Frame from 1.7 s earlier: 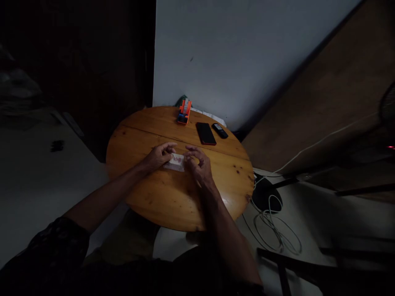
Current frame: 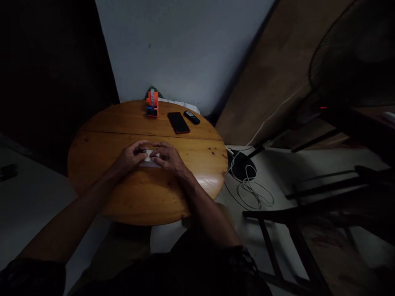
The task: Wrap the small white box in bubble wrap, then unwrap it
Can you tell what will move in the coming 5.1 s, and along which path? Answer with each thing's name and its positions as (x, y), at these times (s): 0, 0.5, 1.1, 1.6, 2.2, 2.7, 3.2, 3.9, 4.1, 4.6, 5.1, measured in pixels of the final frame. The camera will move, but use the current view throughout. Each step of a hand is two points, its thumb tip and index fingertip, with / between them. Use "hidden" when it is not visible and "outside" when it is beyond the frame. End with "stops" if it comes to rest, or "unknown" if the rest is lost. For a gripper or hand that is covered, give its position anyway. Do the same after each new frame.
small white box: (150, 157) (151, 158) (154, 158) (157, 159) (156, 165) (153, 163) (153, 162) (154, 156) stops
bubble wrap sheet: (150, 159) (151, 159) (155, 156) (159, 151) (155, 152) (155, 154) (155, 150) (154, 149) (154, 148) (156, 149) (155, 157)
left hand: (148, 155)/(149, 143) (149, 155)/(149, 144) (151, 159)/(151, 140) (155, 167)/(157, 141) (150, 159)/(155, 144) (146, 151)/(149, 141) (149, 152)/(145, 147) (127, 145)/(127, 138) (130, 142)/(129, 136) (154, 157)/(151, 155) (148, 179)/(152, 177)
right hand: (151, 158)/(151, 157) (154, 152)/(153, 156) (160, 134)/(160, 137) (167, 121)/(167, 124) (168, 127)/(166, 131) (167, 142)/(167, 145) (165, 140)/(166, 144) (176, 145)/(176, 139) stops

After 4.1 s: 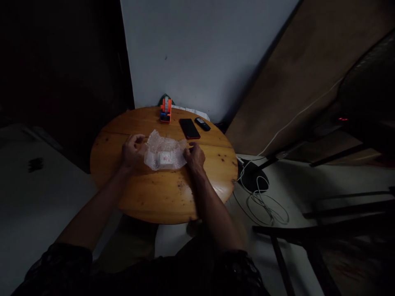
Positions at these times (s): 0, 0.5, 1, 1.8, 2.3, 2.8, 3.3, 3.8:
small white box: (165, 158) (165, 158) (165, 158) (166, 160) (202, 144) (201, 151) (206, 152) (204, 151)
bubble wrap sheet: (165, 152) (168, 153) (166, 160) stops
left hand: (145, 144)/(144, 138) (165, 160)/(163, 158) (161, 179)/(164, 177) (161, 174)/(162, 149) (163, 178)/(158, 154) (162, 178)/(158, 154) (164, 177)/(159, 153) (165, 177)/(163, 155)
right hand: (187, 150)/(189, 145) (187, 149)/(189, 145) (187, 150)/(188, 144) (169, 155)/(170, 144) (201, 149)/(204, 140) (201, 149)/(203, 138) (208, 152)/(206, 144) (230, 195)/(232, 187)

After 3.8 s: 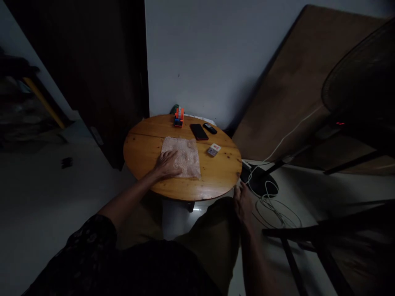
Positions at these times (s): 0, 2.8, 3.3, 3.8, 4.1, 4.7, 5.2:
left hand: (180, 170)/(179, 152) (181, 169)/(179, 152) (181, 172)/(181, 154) (184, 170)/(181, 154) (185, 172)/(181, 155) (185, 170)/(187, 156) (189, 171)/(193, 157)

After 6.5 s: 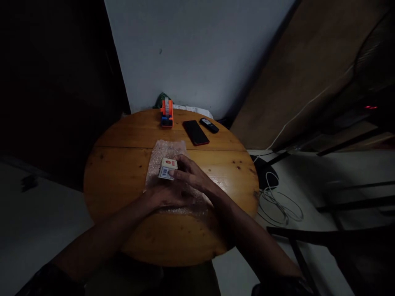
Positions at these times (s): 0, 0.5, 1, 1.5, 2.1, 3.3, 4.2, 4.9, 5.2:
small white box: (168, 169) (180, 160) (176, 170) (175, 171) (175, 172) (179, 176) stops
bubble wrap sheet: (173, 178) (174, 180) (173, 180) (173, 180) (169, 177) (169, 179) (174, 177) (179, 165) (179, 164)
left hand: (194, 198)/(195, 189) (162, 172)/(170, 165) (164, 171)/(168, 168) (163, 172)/(168, 166) (170, 177)/(180, 163) (167, 171)/(171, 162) (167, 209)/(167, 213) (170, 164)/(169, 166) (175, 168)/(172, 163)
right hand: (169, 173)/(171, 165) (181, 165)/(183, 158) (180, 179)/(175, 163) (180, 180)/(174, 162) (184, 181)/(176, 161) (186, 185)/(176, 164) (182, 181)/(178, 169) (186, 166)/(189, 164) (187, 167)/(190, 165)

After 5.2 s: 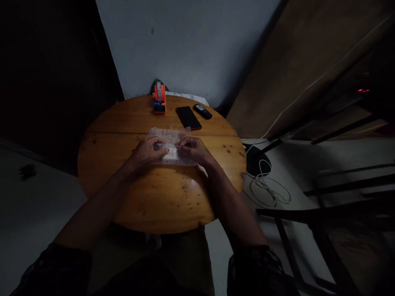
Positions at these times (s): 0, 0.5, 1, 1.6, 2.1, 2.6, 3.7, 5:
small white box: (171, 153) (171, 153) (171, 153) (171, 153) (171, 153) (171, 153) (171, 153) (166, 159)
bubble wrap sheet: (171, 147) (170, 149) (170, 148) (167, 148) (164, 148) (163, 149) (177, 148) (167, 145)
left hand: (167, 151)/(165, 147) (166, 149)/(165, 151) (166, 149)/(164, 149) (166, 148)/(164, 147) (146, 154)/(146, 146) (150, 157)/(148, 154) (170, 155)/(171, 153) (172, 159)/(174, 155)
right hand: (178, 150)/(182, 148) (179, 151)/(181, 149) (181, 148)/(180, 143) (168, 162)/(166, 157) (166, 160)/(161, 154) (166, 160)/(161, 154) (192, 149)/(198, 150) (174, 154)/(172, 143)

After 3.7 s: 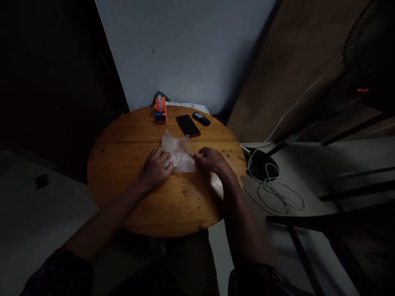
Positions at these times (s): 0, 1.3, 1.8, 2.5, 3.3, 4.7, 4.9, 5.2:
small white box: (175, 161) (167, 165) stops
bubble wrap sheet: (177, 155) (168, 152) (167, 153) (169, 155) (169, 155) (169, 154) (169, 152) (169, 156)
left hand: (170, 162)/(171, 160) (173, 165)/(174, 161) (169, 161)/(167, 153) (169, 165)/(169, 153) (169, 165)/(174, 158) (169, 165)/(173, 158) (169, 164)/(170, 158) (168, 163)/(161, 149)
right hand: (192, 155)/(198, 156) (173, 160)/(172, 150) (174, 168)/(168, 149) (180, 158)/(172, 144) (176, 146)/(179, 140) (165, 139)/(172, 139) (166, 141)/(172, 140) (171, 152)/(174, 151)

